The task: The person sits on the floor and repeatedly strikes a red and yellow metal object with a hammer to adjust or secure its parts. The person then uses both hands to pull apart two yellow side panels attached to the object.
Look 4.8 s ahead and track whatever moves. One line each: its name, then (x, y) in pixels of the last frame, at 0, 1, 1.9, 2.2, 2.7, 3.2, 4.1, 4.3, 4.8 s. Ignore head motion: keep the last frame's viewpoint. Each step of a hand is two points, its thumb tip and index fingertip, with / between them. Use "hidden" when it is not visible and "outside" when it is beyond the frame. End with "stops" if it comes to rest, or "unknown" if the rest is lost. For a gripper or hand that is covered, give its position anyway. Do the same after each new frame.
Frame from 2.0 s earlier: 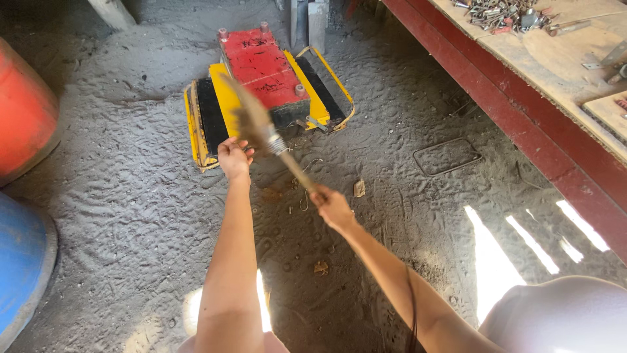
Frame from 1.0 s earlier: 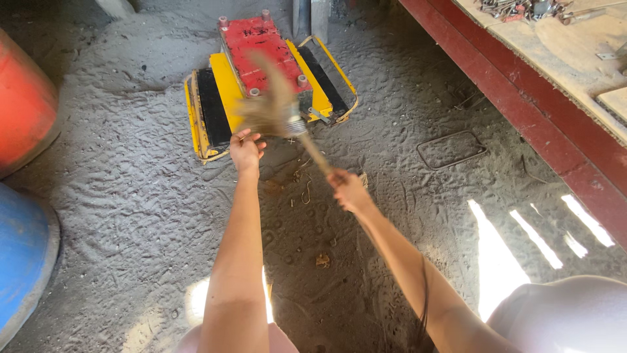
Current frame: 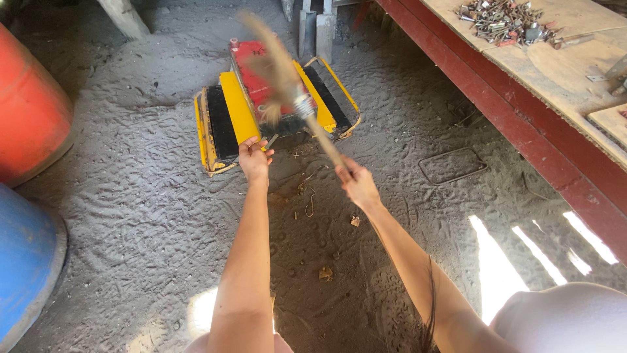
straw broom with wooden handle: (330, 149) (330, 147) (370, 121) (359, 116) (341, 93) (341, 109) (352, 110) (334, 101) (337, 98)
left hand: (256, 146)/(255, 139) (324, 129)/(323, 132) (346, 130)/(344, 124) (351, 128)/(349, 122) (329, 123)/(328, 116) (310, 128)/(306, 121) (324, 127)/(321, 119) (324, 125)/(322, 117) (318, 128)/(316, 120)
right hand: (338, 167)/(338, 155) (338, 166)/(344, 146) (374, 151)/(378, 135) (367, 141)/(370, 124) (342, 114)/(348, 100) (348, 129)/(350, 117) (352, 133)/(358, 118) (341, 121)/(342, 109) (340, 117)/(344, 105)

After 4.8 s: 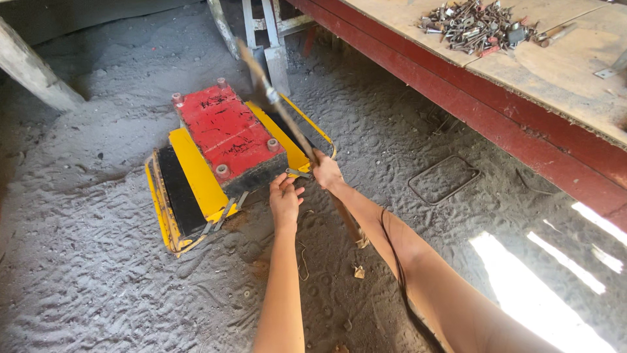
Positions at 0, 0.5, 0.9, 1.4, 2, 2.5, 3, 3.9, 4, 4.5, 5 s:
straw broom with wooden handle: (304, 144) (255, 160) (308, 138) (284, 189) (392, 208) (404, 212) (360, 220) (303, 226) (307, 215) (316, 215) (295, 220)
left hand: (290, 185)/(285, 175) (286, 183)/(282, 175) (281, 188)/(275, 177) (309, 191)/(321, 194) (339, 196)/(341, 212) (349, 193)/(350, 205) (314, 192)/(310, 191) (215, 221)/(222, 217) (223, 219)/(228, 216) (247, 215)/(248, 212) (251, 217)/(255, 217)
right hand: (312, 165)/(313, 149) (289, 179)/(276, 163) (319, 168)/(318, 146) (328, 228)/(319, 208) (400, 226)/(401, 206) (410, 231)/(411, 208) (371, 249)/(370, 223) (317, 249)/(314, 224) (321, 236)/(315, 213) (334, 238)/(329, 220) (312, 233)/(307, 215)

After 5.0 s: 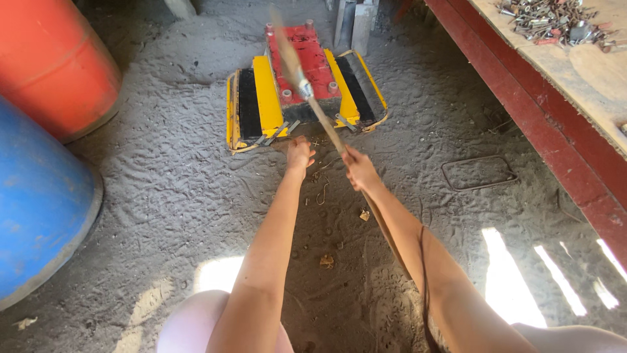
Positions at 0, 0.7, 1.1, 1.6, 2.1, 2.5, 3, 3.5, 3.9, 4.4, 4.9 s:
straw broom with wooden handle: (334, 138) (335, 143) (339, 121) (336, 131) (345, 140) (356, 139) (386, 123) (383, 132) (407, 153) (411, 156) (371, 163)
left hand: (302, 137)/(305, 140) (295, 142)/(297, 144) (293, 143)/(295, 145) (297, 142)/(299, 145) (316, 139)/(317, 140) (320, 145)/(322, 146) (324, 147)/(325, 149) (331, 147)/(333, 149) (331, 148)/(334, 149) (335, 144)/(338, 146) (330, 142)/(334, 143)
right hand: (343, 150)/(344, 139) (344, 154)/(344, 142) (349, 140)/(345, 129) (349, 144)/(347, 135) (355, 159)/(356, 151) (365, 162)/(357, 150) (389, 137)/(384, 130) (388, 146)/(384, 142) (407, 170)/(407, 166) (417, 174)/(417, 169) (391, 179)/(386, 174)

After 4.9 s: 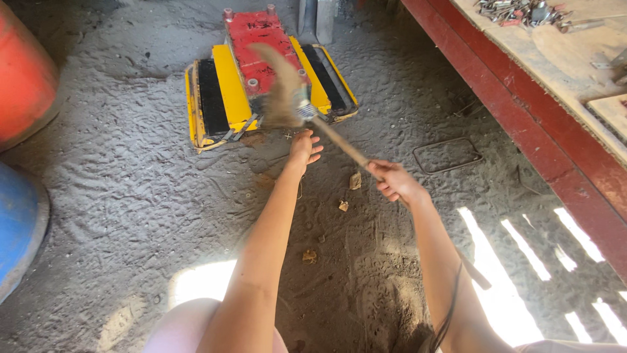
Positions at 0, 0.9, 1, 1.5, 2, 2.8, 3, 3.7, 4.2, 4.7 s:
straw broom with wooden handle: (351, 152) (339, 132) (343, 117) (317, 115) (287, 137) (278, 151) (273, 142) (263, 151) (266, 153) (262, 156)
left hand: (307, 132)/(311, 132) (295, 128)/(300, 128) (291, 129)/(296, 130) (260, 133)/(266, 132) (243, 153)/(250, 152) (245, 147)/(251, 145) (242, 143)/(250, 143) (242, 141)/(249, 140) (257, 143)/(262, 143) (268, 141)/(274, 140)
right hand: (372, 168)/(366, 162) (351, 147)/(349, 141) (355, 134)/(349, 128) (326, 128)/(321, 126) (299, 150)/(294, 145) (286, 161)/(283, 158) (285, 154)/(282, 152) (273, 160)/(273, 154) (279, 161)/(277, 156) (280, 169)/(277, 170)

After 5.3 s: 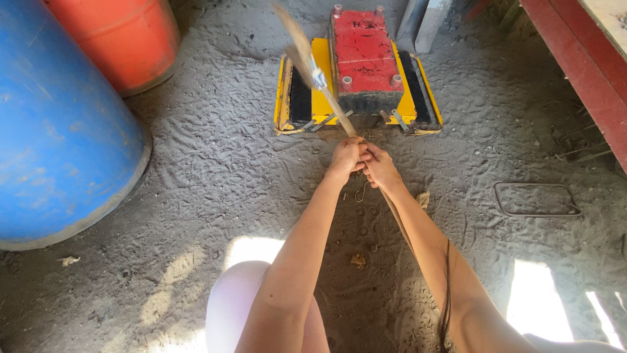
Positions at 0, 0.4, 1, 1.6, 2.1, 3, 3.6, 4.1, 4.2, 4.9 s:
straw broom with wooden handle: (349, 128) (358, 132) (416, 115) (441, 139) (437, 159) (461, 175) (469, 149) (433, 112) (421, 118) (409, 130)
left hand: (356, 140)/(362, 140) (359, 142)/(364, 142) (378, 149)/(382, 150) (385, 150)/(392, 153) (390, 153)/(394, 154) (410, 158)/(414, 159) (403, 153)/(411, 155) (385, 145)/(394, 148) (384, 144)/(393, 148) (370, 144)/(377, 143)
right hand: (366, 158)/(356, 149) (373, 157)/(368, 149) (424, 139)/(420, 128) (440, 154)/(432, 150) (441, 179)/(439, 173) (476, 200)/(471, 192) (469, 174)/(461, 164) (438, 136)/(428, 132) (425, 140)/(420, 136) (415, 145)/(415, 141)

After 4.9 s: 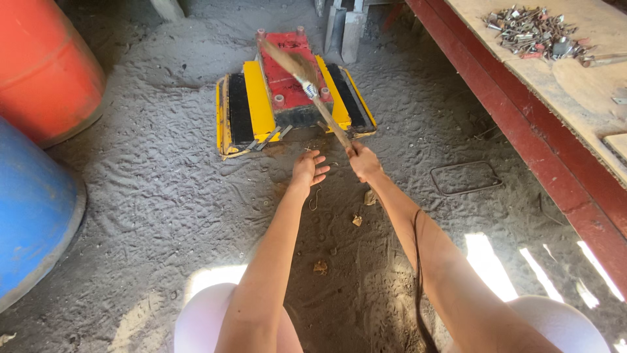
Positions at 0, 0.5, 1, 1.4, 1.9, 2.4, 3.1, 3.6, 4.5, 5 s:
straw broom with wooden handle: (341, 135) (352, 107) (344, 124) (351, 131) (372, 121) (353, 124) (406, 137) (401, 138) (370, 120) (300, 154)
left hand: (309, 154)/(317, 152) (308, 156)/(316, 154) (307, 156)/(315, 155) (309, 155)/(317, 155) (310, 157)/(318, 155) (310, 156)/(319, 156) (330, 154)/(340, 154) (329, 153)/(337, 153) (320, 152)/(328, 151) (294, 143)/(302, 149)
right hand: (348, 148)/(349, 144) (360, 123)/(359, 112) (354, 141)/(353, 134) (360, 146)/(358, 140) (377, 137)/(379, 130) (366, 140)/(363, 135) (407, 153)/(407, 145) (406, 155)/(400, 147) (373, 141)/(375, 124) (316, 175)/(308, 169)

